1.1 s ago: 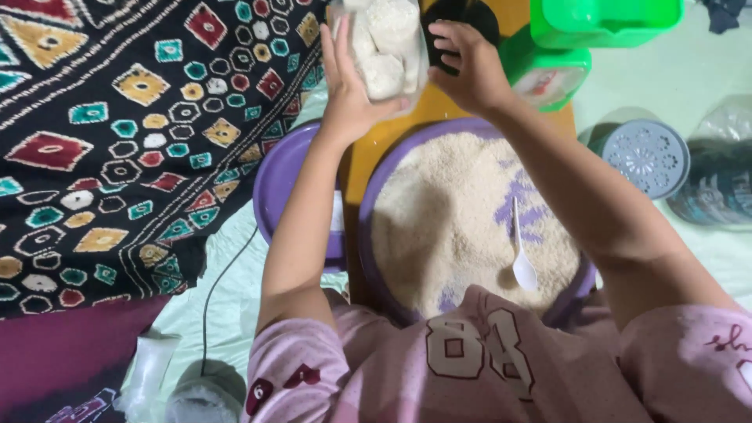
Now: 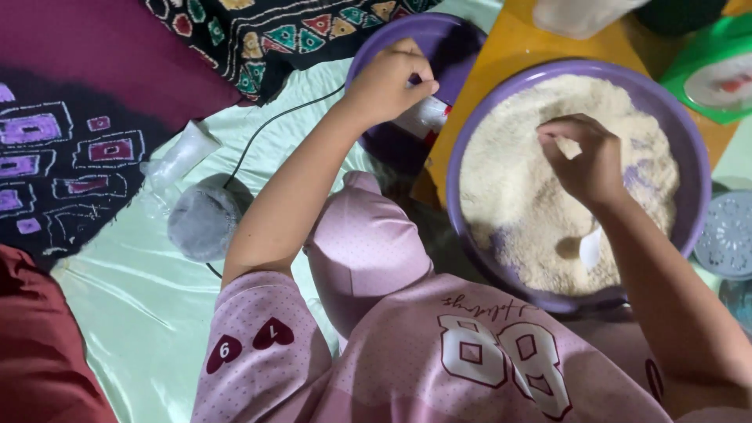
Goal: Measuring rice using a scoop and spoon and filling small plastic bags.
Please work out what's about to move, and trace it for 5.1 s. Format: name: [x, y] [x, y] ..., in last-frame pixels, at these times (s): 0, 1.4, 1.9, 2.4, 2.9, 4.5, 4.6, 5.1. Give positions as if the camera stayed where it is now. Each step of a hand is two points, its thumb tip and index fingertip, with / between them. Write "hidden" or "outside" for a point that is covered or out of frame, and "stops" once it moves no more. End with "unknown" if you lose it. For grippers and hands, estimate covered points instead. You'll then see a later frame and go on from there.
small clear plastic bag: hidden hidden hidden [370, 110] [414, 67] [580, 214] [595, 227] [631, 209]
left hand: [430, 90]/[426, 89] [368, 138]/[372, 125] [367, 140]/[357, 120] [379, 122]/[363, 96] [377, 53]/[386, 54] [634, 161]/[625, 190] [630, 170]/[606, 199] [606, 233]/[588, 211]
right hand: [542, 139]/[542, 131] [380, 135]/[378, 131] [389, 134]/[383, 131] [366, 102]/[368, 98] [436, 47]/[439, 31] [681, 200]/[650, 200] [710, 208]/[670, 214] [616, 237]/[615, 240]

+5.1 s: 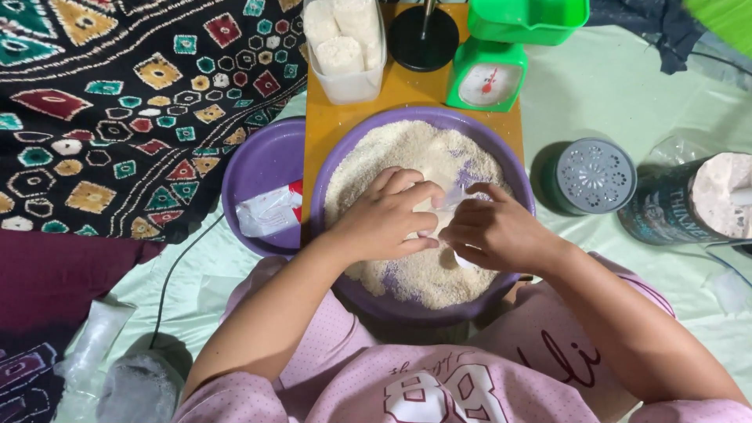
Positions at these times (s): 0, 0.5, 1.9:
small clear plastic bag: [447, 214] [446, 174] [435, 167]
left hand: [440, 240]/[419, 231] [424, 211]/[422, 200] [407, 163]/[419, 185]
right hand: [451, 238]/[454, 240] [440, 226]/[445, 217] [484, 166]/[474, 184]

